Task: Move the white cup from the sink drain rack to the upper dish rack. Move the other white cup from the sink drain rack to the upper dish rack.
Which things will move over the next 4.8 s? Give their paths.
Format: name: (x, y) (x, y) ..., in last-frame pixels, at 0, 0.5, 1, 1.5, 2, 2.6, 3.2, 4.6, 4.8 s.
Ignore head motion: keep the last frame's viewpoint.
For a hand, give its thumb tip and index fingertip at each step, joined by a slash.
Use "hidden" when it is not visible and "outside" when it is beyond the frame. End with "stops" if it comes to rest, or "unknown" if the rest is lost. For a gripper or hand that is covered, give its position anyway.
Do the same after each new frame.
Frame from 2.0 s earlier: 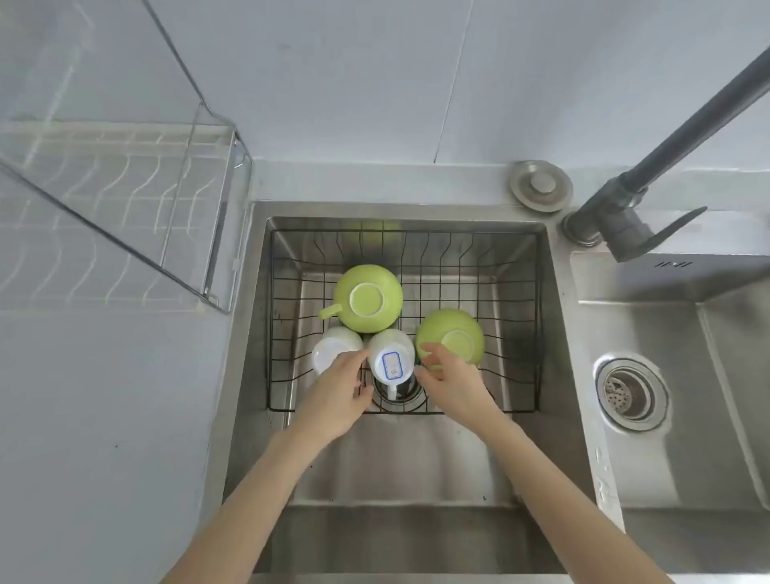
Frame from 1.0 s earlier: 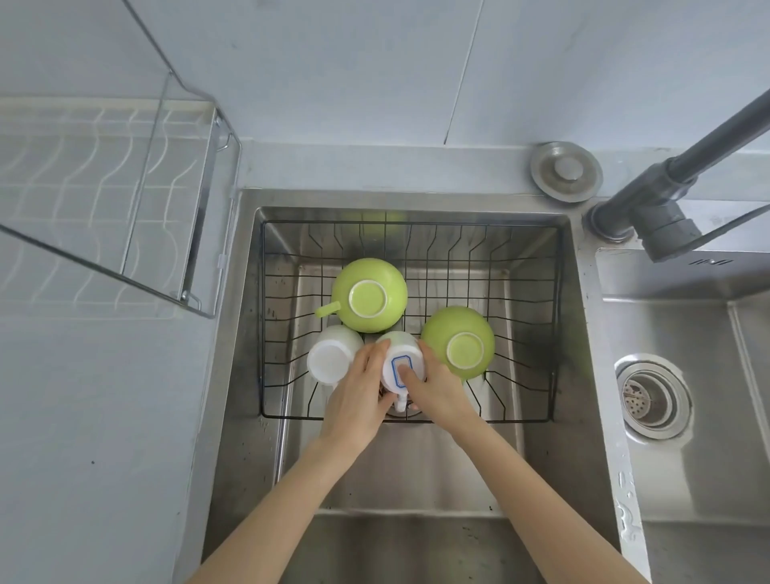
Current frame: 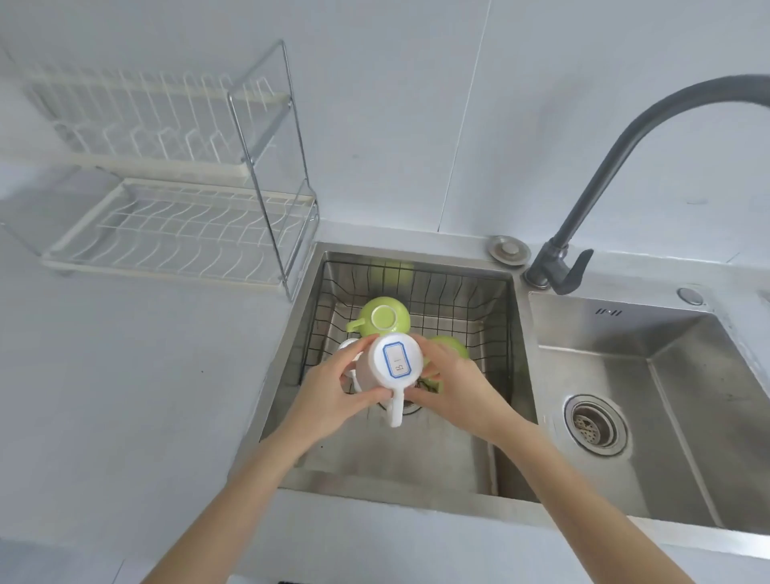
white mug with blue label: (391, 366) (315, 322) (158, 175) (138, 30) (203, 113) (211, 126) stops
left hand: (396, 394)/(390, 336) (305, 344)/(305, 278) (130, 190)/(157, 124) (118, 23)/outside (194, 111)/(206, 86) (199, 119)/(215, 96) (169, 39)/outside (343, 308)/(350, 279) (341, 336)/(350, 308)
right hand: (400, 392)/(395, 335) (319, 343)/(320, 281) (164, 196)/(175, 131) (122, 26)/outside (200, 113)/(217, 77) (208, 126)/(230, 103) (208, 71)/outside (399, 327)/(388, 285) (383, 351)/(379, 314)

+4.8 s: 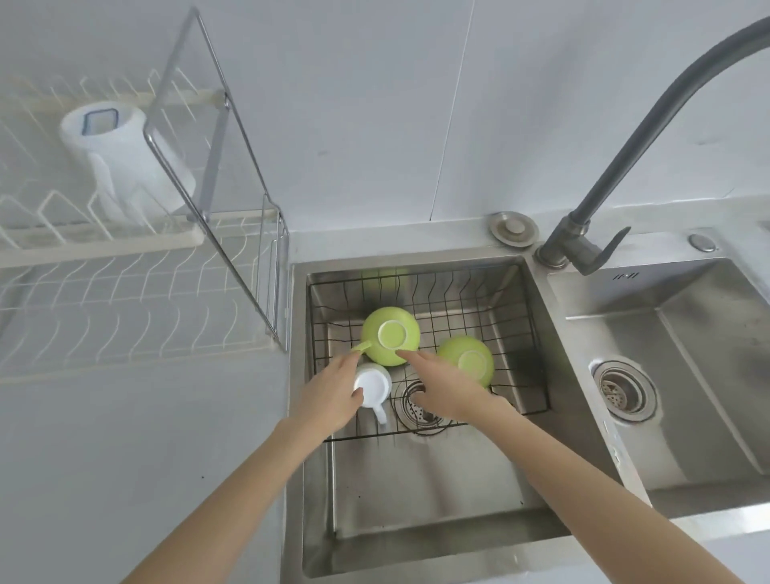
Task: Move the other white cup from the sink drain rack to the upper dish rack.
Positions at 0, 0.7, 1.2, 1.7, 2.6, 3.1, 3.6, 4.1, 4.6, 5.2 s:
plain white mug: (372, 385) (371, 387) (379, 388) (390, 395) (235, 405) outside outside outside outside outside
left hand: (362, 386)/(361, 345) (364, 406)/(355, 371) (376, 405)/(368, 370) (395, 441)/(382, 367) (165, 500)/(205, 344) outside outside outside outside outside
right hand: (415, 390)/(396, 343) (383, 400)/(375, 362) (386, 406)/(382, 361) (394, 427)/(387, 377) (216, 442)/(155, 298) outside outside outside outside outside

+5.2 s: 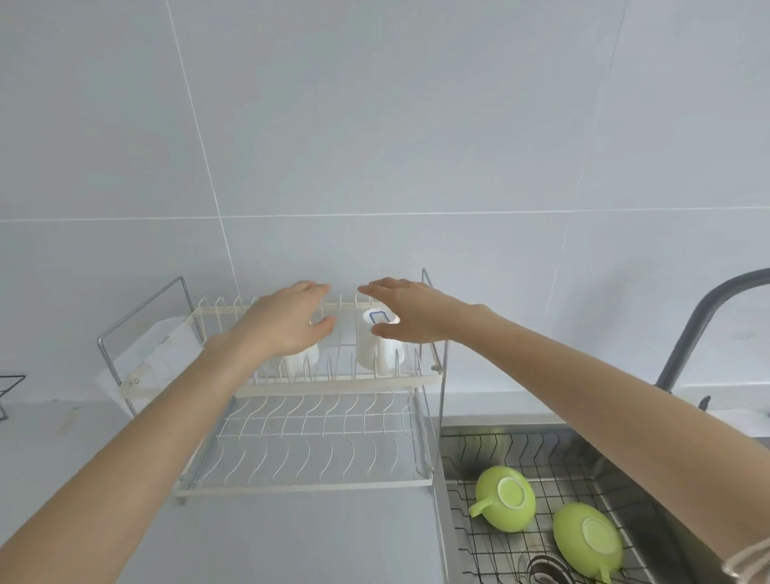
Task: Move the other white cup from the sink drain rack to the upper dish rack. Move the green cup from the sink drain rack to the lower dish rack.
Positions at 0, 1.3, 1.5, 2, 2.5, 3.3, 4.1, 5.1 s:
round green cup: (587, 539) (587, 539) (587, 539) (587, 534) (578, 547) (590, 542) (590, 534) (407, 521)
left hand: (335, 311)/(330, 277) (615, 442)/(591, 399) (618, 468)/(590, 427) (605, 516)/(577, 495) (593, 535)/(559, 516) (605, 528)/(573, 510) (626, 574)/(557, 494) (403, 558)/(373, 480)
right hand: (370, 322)/(356, 281) (645, 449)/(624, 410) (642, 474)/(623, 441) (614, 519)/(604, 498) (602, 524)/(597, 509) (609, 511)/(606, 501) (622, 545)/(604, 494) (399, 572)/(432, 476)

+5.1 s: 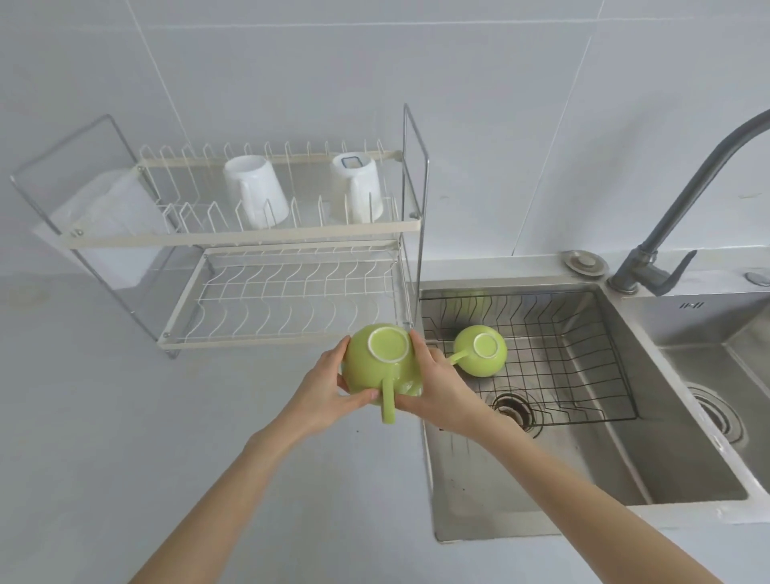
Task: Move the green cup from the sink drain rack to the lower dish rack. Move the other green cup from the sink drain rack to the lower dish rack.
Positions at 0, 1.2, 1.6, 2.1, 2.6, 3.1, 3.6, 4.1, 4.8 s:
round green cup: (383, 362) (356, 287) (356, 288) (362, 287) stops
left hand: (377, 388)/(349, 328) (355, 304)/(341, 278) (350, 305)/(334, 277) (349, 335)/(339, 301) (431, 379)/(421, 338) (499, 361)/(481, 329) (499, 343)/(481, 320) (486, 338)/(465, 326) (485, 334)/(464, 323)
right hand: (373, 397)/(408, 323) (358, 306)/(374, 268) (371, 309)/(376, 261) (370, 345)/(380, 290) (462, 392)/(470, 339) (516, 380)/(519, 344) (520, 361)/(519, 339) (506, 347)/(508, 352) (500, 342)/(503, 347)

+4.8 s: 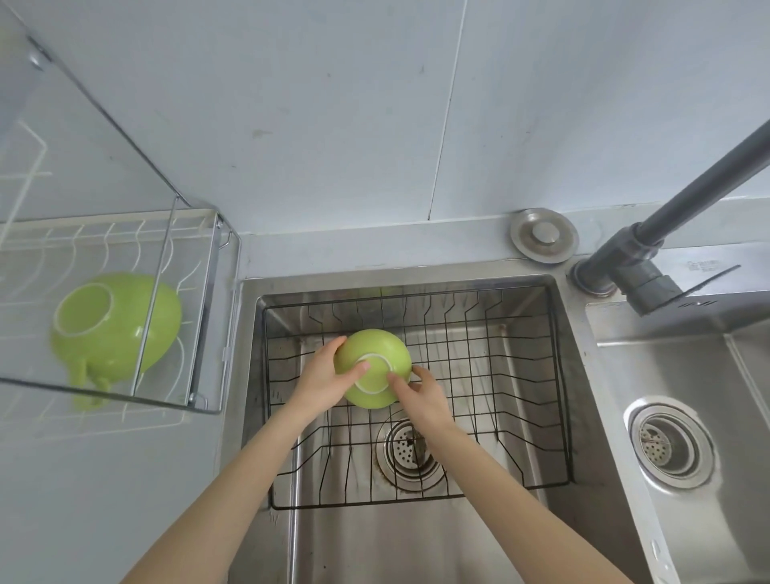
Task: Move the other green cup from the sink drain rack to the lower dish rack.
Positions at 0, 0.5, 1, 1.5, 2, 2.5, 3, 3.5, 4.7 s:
round green cup: (115, 328) (115, 328) (115, 328) (115, 328) (115, 328) (115, 328) (115, 328) (115, 328) (99, 350)
round green cup: (373, 367) (391, 413) (345, 508) outside outside outside outside outside outside
left hand: (368, 364)/(347, 335) (360, 454)/(355, 381) outside/(283, 479) outside/(64, 570) outside outside outside outside outside
right hand: (391, 374)/(406, 366) (418, 396)/(428, 378) (365, 504)/(388, 448) outside/(191, 509) outside outside outside outside (61, 384)/(108, 294)

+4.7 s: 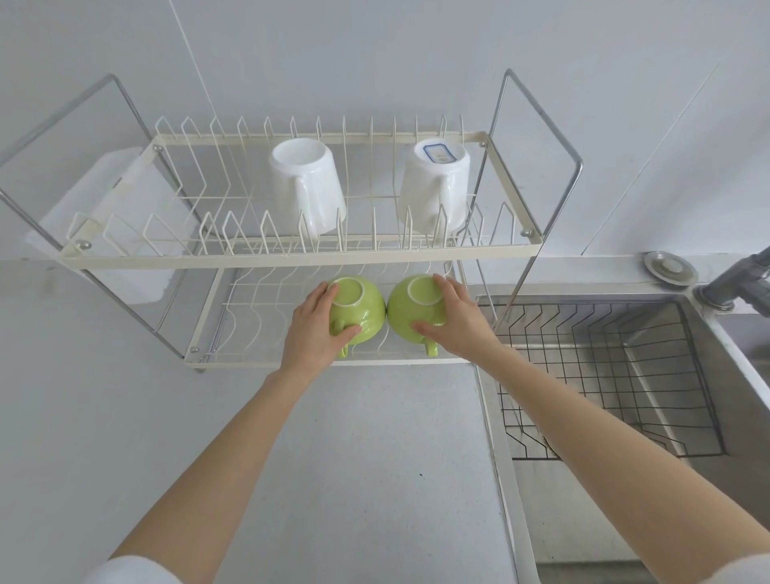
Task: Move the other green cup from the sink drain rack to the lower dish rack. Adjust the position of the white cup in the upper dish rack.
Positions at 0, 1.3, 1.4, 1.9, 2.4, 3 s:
plain white mug: (307, 185) (307, 185) (307, 185) (307, 185) (307, 185) (355, 189)
left hand: (357, 324)/(332, 281) (380, 365)/(359, 309) (384, 368)/(364, 310) (359, 238)/(335, 176) (335, 161)/(312, 103) (374, 174)/(361, 127)
right hand: (412, 322)/(433, 272) (448, 373)/(451, 301) (458, 376)/(459, 301) (473, 255)/(470, 174) (429, 160)/(429, 91) (421, 178)/(432, 147)

